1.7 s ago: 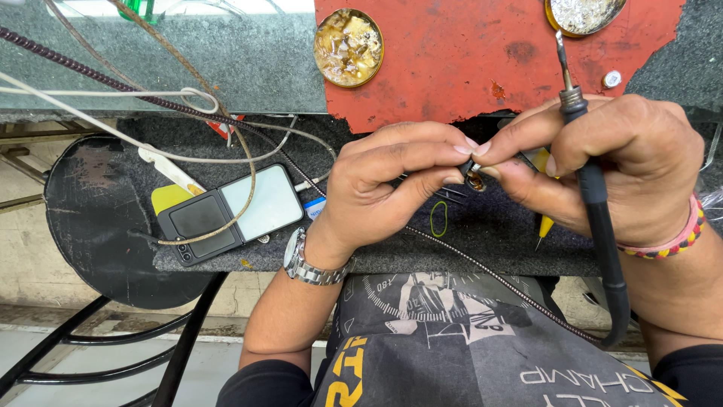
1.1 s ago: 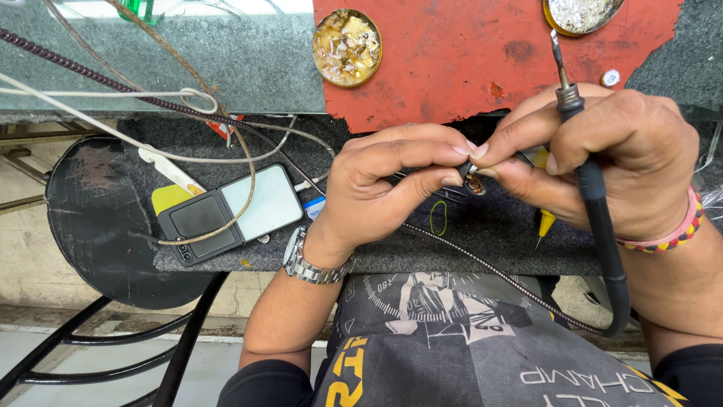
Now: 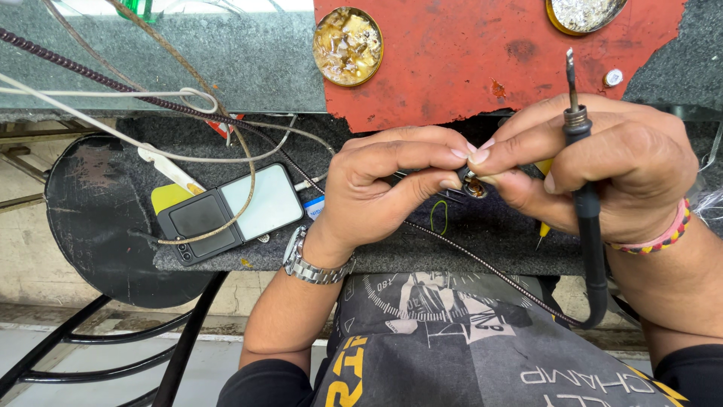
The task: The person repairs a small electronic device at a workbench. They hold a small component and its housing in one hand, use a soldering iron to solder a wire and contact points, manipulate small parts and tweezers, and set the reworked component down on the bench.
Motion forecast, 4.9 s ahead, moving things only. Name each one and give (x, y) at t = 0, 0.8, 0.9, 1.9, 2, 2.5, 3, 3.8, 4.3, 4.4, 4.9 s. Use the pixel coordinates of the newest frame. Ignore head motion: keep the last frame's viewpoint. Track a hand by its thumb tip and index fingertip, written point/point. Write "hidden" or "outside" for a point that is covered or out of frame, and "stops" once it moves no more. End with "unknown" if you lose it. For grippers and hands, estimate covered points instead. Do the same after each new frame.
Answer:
black soldering iron: (586, 201) (589, 219) (589, 221) (581, 226) (580, 225) (584, 210) (585, 213) (576, 223) (600, 214) (602, 215) (608, 213)
opened black earbud: (470, 181) (464, 198) (464, 199) (465, 200) (466, 197) (468, 191) (468, 194) (466, 195) (467, 190) stops
silver button battery with solder tabs: (470, 174) (467, 191) (467, 194) hidden hidden (470, 183) stops
left hand: (452, 180)/(459, 161) (450, 198)/(452, 176) (450, 199)/(451, 180) (451, 199)/(453, 179) (450, 198)/(452, 176) (450, 194)/(455, 173) (452, 194)/(456, 174) (451, 195)/(456, 174) (450, 197)/(447, 177) (452, 199)/(447, 179) (452, 202)/(442, 184)
right hand: (497, 182)/(561, 173) (496, 195)/(575, 191) (494, 195)/(573, 192) (486, 197)/(561, 200) (484, 192)/(556, 192) (491, 192)/(572, 185) (493, 196)/(574, 185) (489, 198)/(562, 194) (505, 186)/(581, 185) (504, 190)/(582, 188) (504, 205)/(585, 183)

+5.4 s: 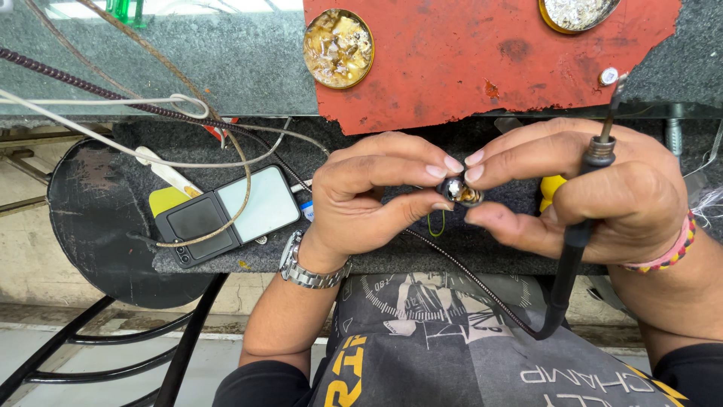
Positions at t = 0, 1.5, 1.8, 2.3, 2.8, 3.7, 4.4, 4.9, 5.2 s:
black soldering iron: (578, 232) (570, 218) (571, 225) (567, 242) (569, 243) (634, 156) (579, 161) (573, 180) (568, 164)
opened black earbud: (460, 190) (463, 182) (463, 175) (464, 177) (468, 173) (444, 132) (441, 141) (452, 159) (452, 149)
silver button battery with solder tabs: (454, 187) (468, 182) (468, 180) (464, 187) (469, 183) (441, 126) (437, 134) (453, 152) (453, 139)
left hand: (444, 203)/(439, 175) (456, 191)/(455, 183) (450, 195)/(447, 191) (450, 203)/(450, 202) (449, 185)/(449, 188) (435, 141)/(427, 114) (428, 144)/(426, 117) (442, 162)/(441, 134) (439, 151)/(443, 121)
right hand: (481, 224)/(564, 200) (469, 195)/(552, 182) (472, 198)/(555, 186) (470, 207)/(545, 209) (474, 203)/(551, 213) (547, 132)/(619, 106) (485, 169)/(554, 130) (485, 174)/(548, 156) (486, 155)/(545, 135)

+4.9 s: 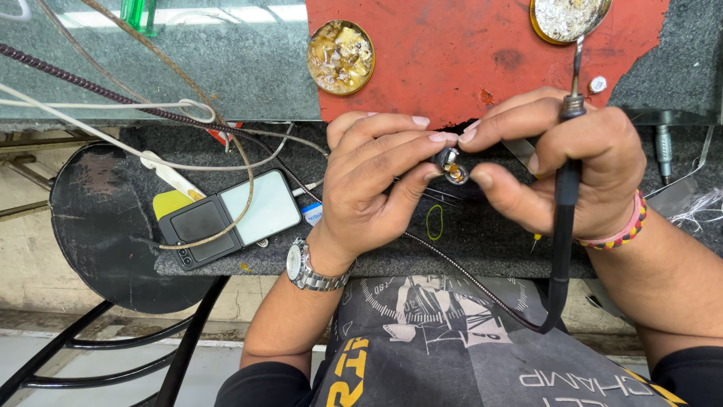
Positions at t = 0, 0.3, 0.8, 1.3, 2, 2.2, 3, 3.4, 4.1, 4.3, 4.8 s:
black soldering iron: (567, 184) (562, 169) (558, 154) (544, 152) (515, 159) (524, 154) (573, 144) (570, 151) (572, 155) (571, 157) (565, 159)
opened black earbud: (450, 164) (450, 154) (455, 128) (441, 110) (434, 126) (438, 125) (445, 109) stops
silver button battery with solder tabs: (451, 157) (451, 145) (454, 123) (442, 124) (425, 126) hidden hidden hidden hidden hidden hidden
left hand: (440, 167)/(439, 140) (437, 157)/(441, 127) (435, 132)/(440, 112) (422, 118)/(424, 100) (415, 138)/(425, 103) (420, 137)/(426, 113) (429, 123)/(430, 103) (429, 125)/(432, 106) (429, 129)/(438, 109) stops
right hand: (482, 179)/(543, 161) (483, 161)/(539, 141) (482, 135)/(536, 121) (472, 128)/(521, 118) (453, 120)/(489, 120) (467, 125)/(502, 119) (497, 133)/(522, 119) (490, 140)/(513, 124) (496, 147)/(515, 130) (495, 149)/(511, 131) (489, 150)/(506, 135)

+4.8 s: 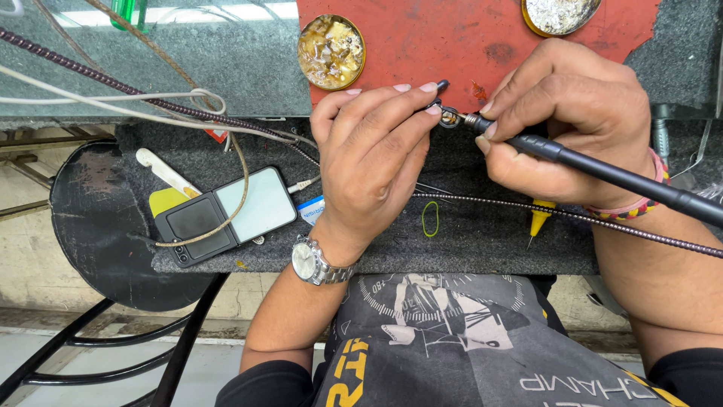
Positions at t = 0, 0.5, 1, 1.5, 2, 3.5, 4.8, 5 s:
black soldering iron: (561, 155) (561, 155) (571, 146) (568, 136) (554, 125) (546, 96) (546, 81) (542, 82)
opened black earbud: (444, 107) (443, 107) (439, 105) (433, 109) (434, 109) (485, 55) (479, 46) (478, 46)
left hand: (426, 128)/(433, 110) (428, 132)/(433, 113) (426, 129)/(430, 117) (421, 127)/(422, 118) (419, 124)/(415, 117) (419, 126)/(418, 113) (421, 119)/(415, 101) (419, 121)/(414, 105)
right hand: (485, 146)/(502, 131) (484, 144)/(500, 132) (495, 136)/(517, 124) (498, 122)/(521, 112) (483, 97)/(498, 82) (527, 68)/(529, 74) (527, 53)/(531, 54) (520, 52)/(526, 54)

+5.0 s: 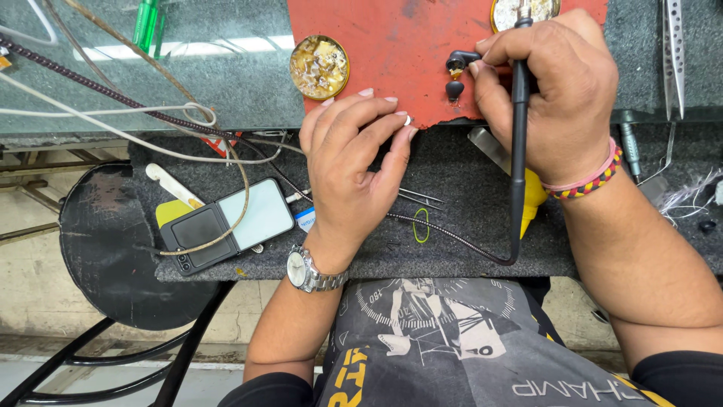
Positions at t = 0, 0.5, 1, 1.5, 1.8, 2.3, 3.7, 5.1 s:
black soldering iron: (520, 97) (521, 98) (516, 137) (517, 123) (498, 153) (479, 162) (527, 171) (512, 201)
silver button battery with solder tabs: (407, 120) (408, 120) (424, 118) (428, 118) (422, 120) (423, 132) (437, 168) (434, 175)
left hand: (409, 135)/(403, 121) (412, 134)/(406, 122) (424, 132)/(415, 118) (426, 135)/(419, 118) (418, 137)/(415, 121) (419, 144)/(414, 135) (433, 176)/(424, 162) (436, 182)/(418, 184)
right hand: (498, 71)/(503, 73) (500, 70)/(506, 75) (473, 98)/(484, 99) (488, 93)/(491, 96) (456, 118)/(463, 120) (431, 135)/(435, 130) (455, 172)/(497, 146) (444, 169)/(486, 167)

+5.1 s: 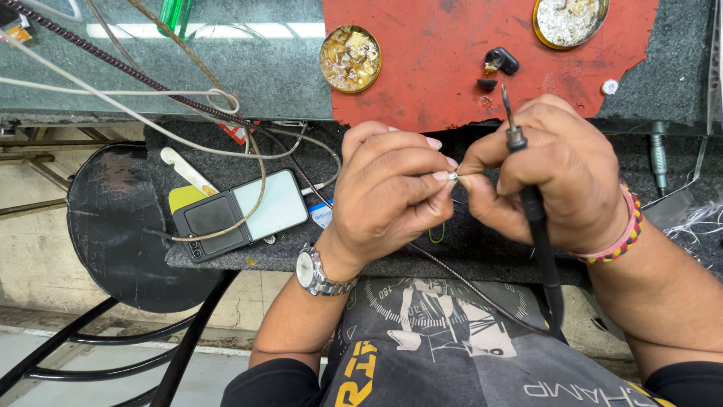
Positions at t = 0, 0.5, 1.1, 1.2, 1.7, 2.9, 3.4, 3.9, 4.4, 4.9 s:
black soldering iron: (533, 207) (545, 203) (529, 201) (529, 198) (525, 193) (577, 164) (575, 156) (581, 149) (572, 155) (572, 164)
silver button battery with solder tabs: (452, 175) (441, 169) (455, 159) (453, 151) (454, 140) (427, 113) stops
left hand: (453, 182)/(437, 184) (440, 176)/(422, 177) (450, 174)/(439, 169) (443, 161)/(432, 153) (449, 155)/(453, 132) outside unknown
right hand: (463, 170)/(510, 171) (470, 174)/(527, 167) (468, 156)/(517, 168) (467, 150)/(515, 162) (461, 138)/(506, 157) (515, 115)/(566, 126) (517, 110)/(567, 116) (523, 107)/(571, 112) (515, 110)/(564, 116) (508, 121)/(559, 129)

